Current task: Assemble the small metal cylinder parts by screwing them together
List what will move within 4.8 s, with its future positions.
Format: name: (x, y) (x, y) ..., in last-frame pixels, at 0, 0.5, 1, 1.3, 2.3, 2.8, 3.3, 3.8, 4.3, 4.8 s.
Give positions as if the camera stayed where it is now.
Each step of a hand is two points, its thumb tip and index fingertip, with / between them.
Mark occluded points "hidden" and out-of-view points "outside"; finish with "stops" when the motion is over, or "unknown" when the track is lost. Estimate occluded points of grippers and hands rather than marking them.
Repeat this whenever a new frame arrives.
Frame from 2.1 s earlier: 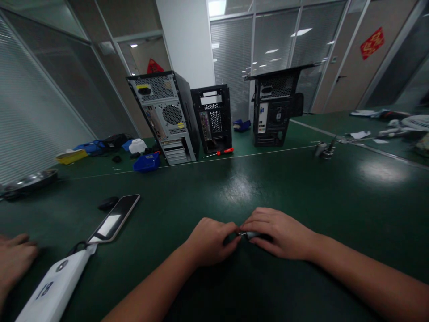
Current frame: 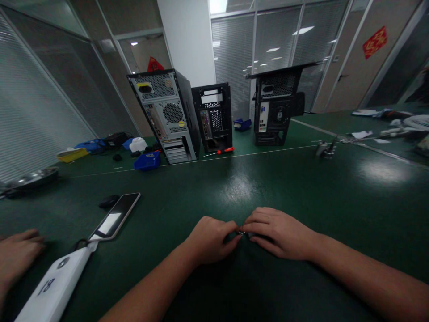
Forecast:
small silver metal cylinder: (250, 234) (259, 226) (266, 219) (286, 180) (294, 179) (294, 178) (293, 181) (283, 183) (268, 205) (249, 235)
right hand: (256, 241)/(239, 231) (256, 241)/(240, 233) (261, 223)/(255, 215) (285, 184)/(279, 171) (291, 180)/(291, 177) (289, 183)/(291, 175) (289, 185)/(286, 175) (282, 189)/(278, 177) (259, 223)/(245, 214) (255, 241)/(240, 229)

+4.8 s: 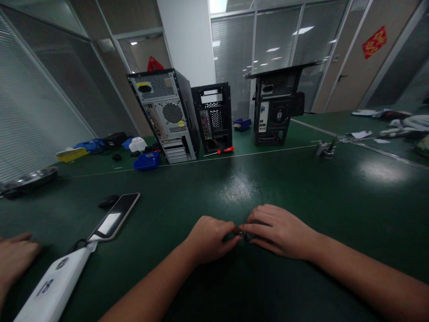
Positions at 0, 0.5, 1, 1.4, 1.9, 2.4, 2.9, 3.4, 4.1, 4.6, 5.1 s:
small silver metal cylinder: (249, 235) (250, 235) (250, 235) (251, 235) (251, 234) (252, 232) (252, 233) (247, 234) (256, 223) (262, 215) (267, 204)
right hand: (255, 241)/(240, 229) (255, 242)/(241, 229) (255, 242)/(243, 230) (256, 243)/(243, 231) (256, 242)/(242, 230) (256, 240)/(243, 228) (256, 239)/(243, 228) (257, 240)/(238, 229) (259, 234)/(243, 227) (259, 219)/(254, 215) (263, 207)/(259, 205)

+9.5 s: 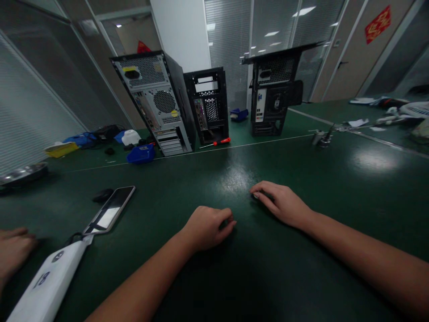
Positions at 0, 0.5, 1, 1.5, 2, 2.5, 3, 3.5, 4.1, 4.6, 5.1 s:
small silver metal cylinder: (257, 196) (257, 198) (258, 197) (257, 203) stops
right hand: (258, 196)/(250, 194) (256, 198)/(251, 197) (256, 202)/(250, 199) (255, 209)/(250, 207) (255, 208)/(249, 206) (255, 210)/(249, 208) stops

